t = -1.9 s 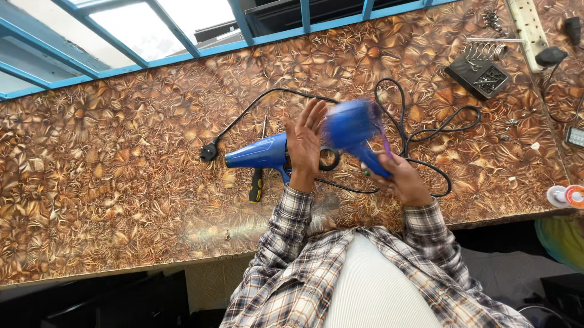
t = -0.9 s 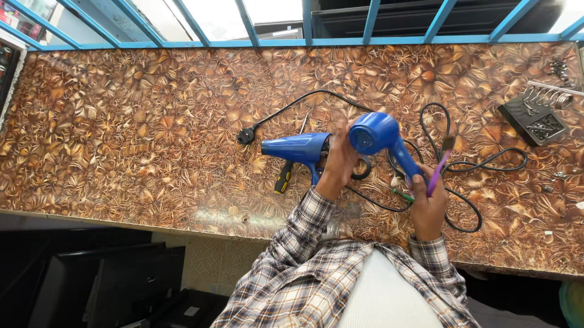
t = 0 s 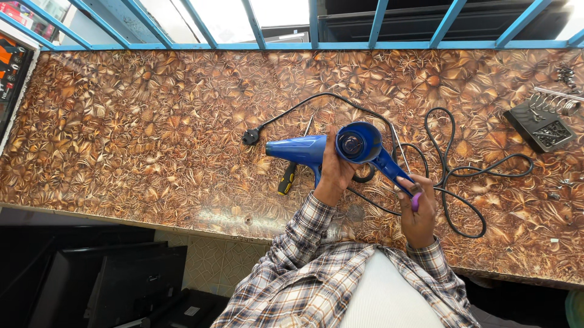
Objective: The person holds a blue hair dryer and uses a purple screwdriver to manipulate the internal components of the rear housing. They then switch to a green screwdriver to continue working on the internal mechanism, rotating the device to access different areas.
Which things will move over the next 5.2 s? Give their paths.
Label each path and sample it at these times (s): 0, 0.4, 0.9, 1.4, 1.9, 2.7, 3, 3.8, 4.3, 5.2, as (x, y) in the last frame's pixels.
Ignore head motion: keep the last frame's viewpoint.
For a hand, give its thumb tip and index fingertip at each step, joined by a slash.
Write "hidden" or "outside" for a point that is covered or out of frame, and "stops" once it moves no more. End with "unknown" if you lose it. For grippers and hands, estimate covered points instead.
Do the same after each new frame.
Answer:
blue hair dryer rear housing: (362, 147) (362, 147) (364, 148) (363, 148) (363, 148) (363, 148) (361, 147) (359, 157) (377, 171) (365, 162)
purple-handled brush: (416, 198) (423, 193) (425, 194) (424, 190) (424, 188) (423, 188) (421, 190) (395, 178) (412, 164) (410, 152)
left hand: (329, 129)/(349, 128) (329, 128)/(351, 131) (332, 128)/(349, 138) (333, 128)/(346, 140) (332, 129)/(346, 141) (333, 129)/(346, 140) (326, 128)/(348, 133) (334, 129)/(352, 134) (357, 133)/(385, 157) (361, 125)/(364, 128)
right hand: (403, 193)/(399, 180) (405, 193)/(408, 174) (406, 190)/(408, 173) (405, 189)/(407, 172) (404, 188)/(405, 171) (402, 188)/(403, 172) (400, 192)/(400, 175) (406, 193)/(399, 175) (434, 173)/(418, 164) (432, 160)/(416, 153)

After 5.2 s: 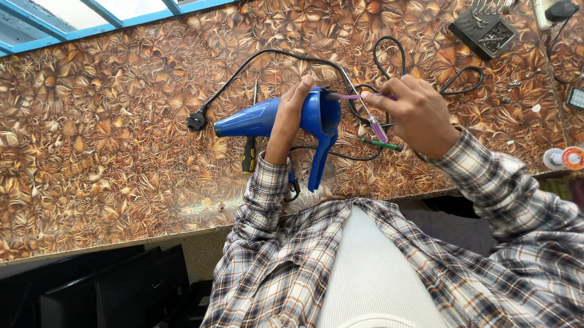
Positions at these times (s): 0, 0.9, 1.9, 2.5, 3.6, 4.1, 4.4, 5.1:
blue hair dryer rear housing: (321, 118) (306, 96) (325, 85) (302, 70) (323, 77) (313, 73) (314, 76) (322, 78)
purple-handled brush: (360, 97) (338, 117) (346, 98) (339, 103) (341, 93) (340, 104) (341, 109) (342, 111)
left hand: (306, 79)/(311, 81) (289, 68)/(307, 64) (311, 57)/(327, 52) (277, 45)/(298, 34) (303, 56)/(323, 46) (290, 51)/(314, 42) (292, 54)/(319, 46) (299, 55)/(324, 50)
right hand: (384, 99)/(367, 96) (358, 123)/(342, 118) (365, 116)/(345, 93) (363, 123)/(346, 103) (356, 109)/(343, 87) (360, 126)/(346, 104) (365, 131)/(346, 105) (365, 132)/(342, 114)

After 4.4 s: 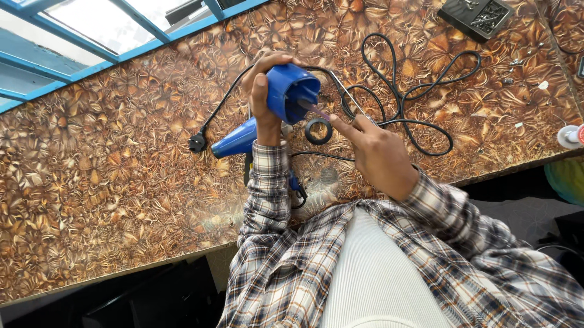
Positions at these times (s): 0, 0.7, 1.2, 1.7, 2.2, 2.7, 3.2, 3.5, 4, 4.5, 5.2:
blue hair dryer rear housing: (292, 93) (300, 94) (312, 97) (298, 84) (283, 95) (270, 98) (259, 97) (267, 103) (275, 100) (269, 104) (269, 108)
purple-handled brush: (328, 118) (328, 121) (323, 118) (329, 116) (305, 118) (312, 122) (329, 113) (295, 128) (290, 128) (299, 116) (287, 132)
left hand: (265, 76)/(293, 62) (271, 77)/(299, 64) (282, 85)/(309, 66) (259, 93)/(287, 76) (242, 83)/(275, 64) (235, 88)/(264, 67) (216, 91)/(248, 69) (229, 95)/(259, 73) (240, 89)/(272, 71) (231, 90)/(264, 74) (224, 90)/(260, 77)
right hand: (355, 136)/(331, 113) (355, 139)/(328, 124) (348, 134)/(325, 121) (358, 145)/(332, 123) (338, 133)/(309, 113) (341, 140)/(320, 121) (360, 134)/(335, 110) (323, 143)/(300, 128) (313, 145)/(292, 129) (326, 131)/(302, 113) (330, 154)/(293, 132)

